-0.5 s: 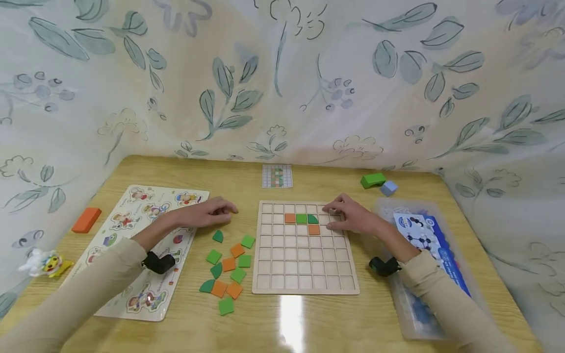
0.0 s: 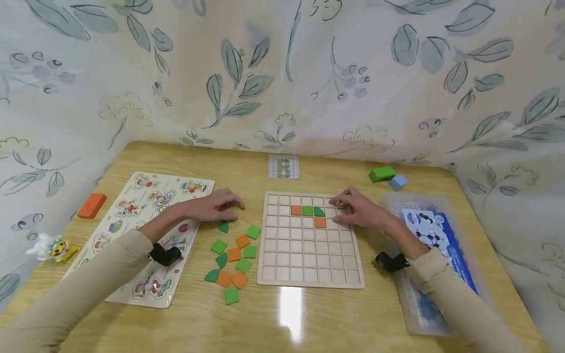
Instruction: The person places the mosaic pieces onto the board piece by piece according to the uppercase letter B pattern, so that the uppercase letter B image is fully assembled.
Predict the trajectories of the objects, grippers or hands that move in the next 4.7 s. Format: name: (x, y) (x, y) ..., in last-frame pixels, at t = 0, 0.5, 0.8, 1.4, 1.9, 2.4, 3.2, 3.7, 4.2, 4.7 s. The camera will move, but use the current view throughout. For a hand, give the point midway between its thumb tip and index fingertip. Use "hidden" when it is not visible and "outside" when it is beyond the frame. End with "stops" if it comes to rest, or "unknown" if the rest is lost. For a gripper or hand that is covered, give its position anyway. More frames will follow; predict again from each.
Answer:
light green square tile: (253, 232) (253, 232) (253, 232) (255, 223) (275, 218) (298, 220) stops
left hand: (241, 213) (242, 219) (253, 228) (261, 227) (283, 223) (306, 223) (303, 224) (280, 221) (244, 233) (254, 237)

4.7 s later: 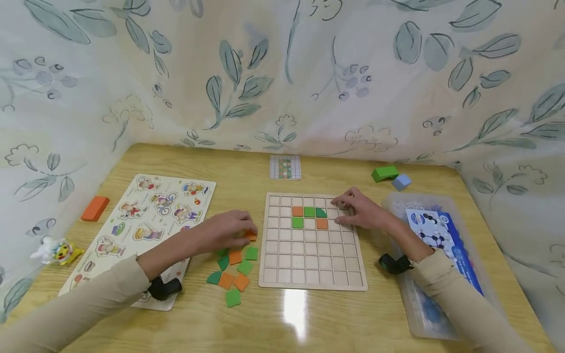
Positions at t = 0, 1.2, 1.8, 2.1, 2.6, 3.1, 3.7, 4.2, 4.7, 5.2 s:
orange square tile: (251, 236) (298, 235) stops
left hand: (255, 239) (303, 239) (304, 240) (304, 240) (295, 242) (245, 234) (222, 250) (229, 262) (231, 265) (235, 263)

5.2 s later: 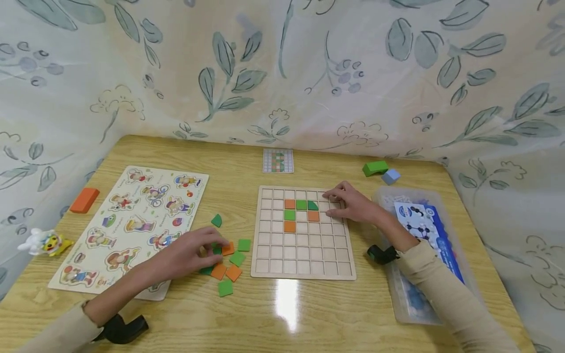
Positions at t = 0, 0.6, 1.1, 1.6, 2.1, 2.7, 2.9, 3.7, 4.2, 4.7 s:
light green square tile: (244, 245) (244, 245) (244, 245) (244, 247) (242, 234) (242, 228) stops
left hand: (227, 255) (238, 249) (240, 248) (250, 251) (248, 241) (247, 235) stops

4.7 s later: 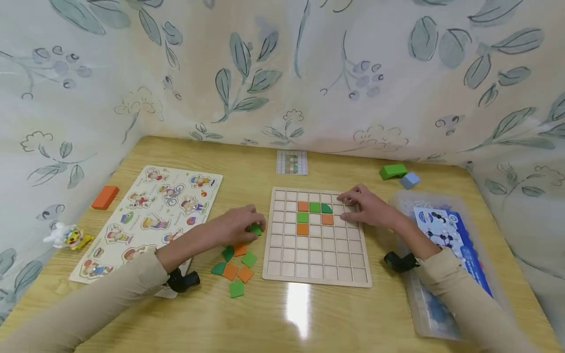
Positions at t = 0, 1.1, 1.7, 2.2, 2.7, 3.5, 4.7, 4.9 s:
light green square tile: (255, 228) (304, 243) stops
left hand: (260, 232) (310, 252) (308, 249) (307, 250) (304, 245) (233, 221) (228, 240) (226, 241)

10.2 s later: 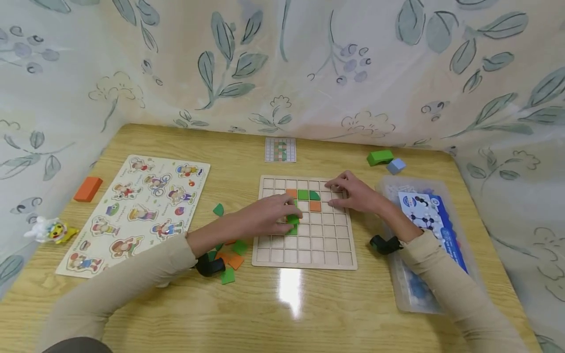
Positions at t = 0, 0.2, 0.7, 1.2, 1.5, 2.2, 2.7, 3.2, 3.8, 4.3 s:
light green square tile: (293, 220) (309, 216) (308, 216) stops
left hand: (297, 223) (313, 221) (314, 221) (309, 223) (308, 225) (309, 224) (303, 224) (229, 198) (208, 210) (217, 213)

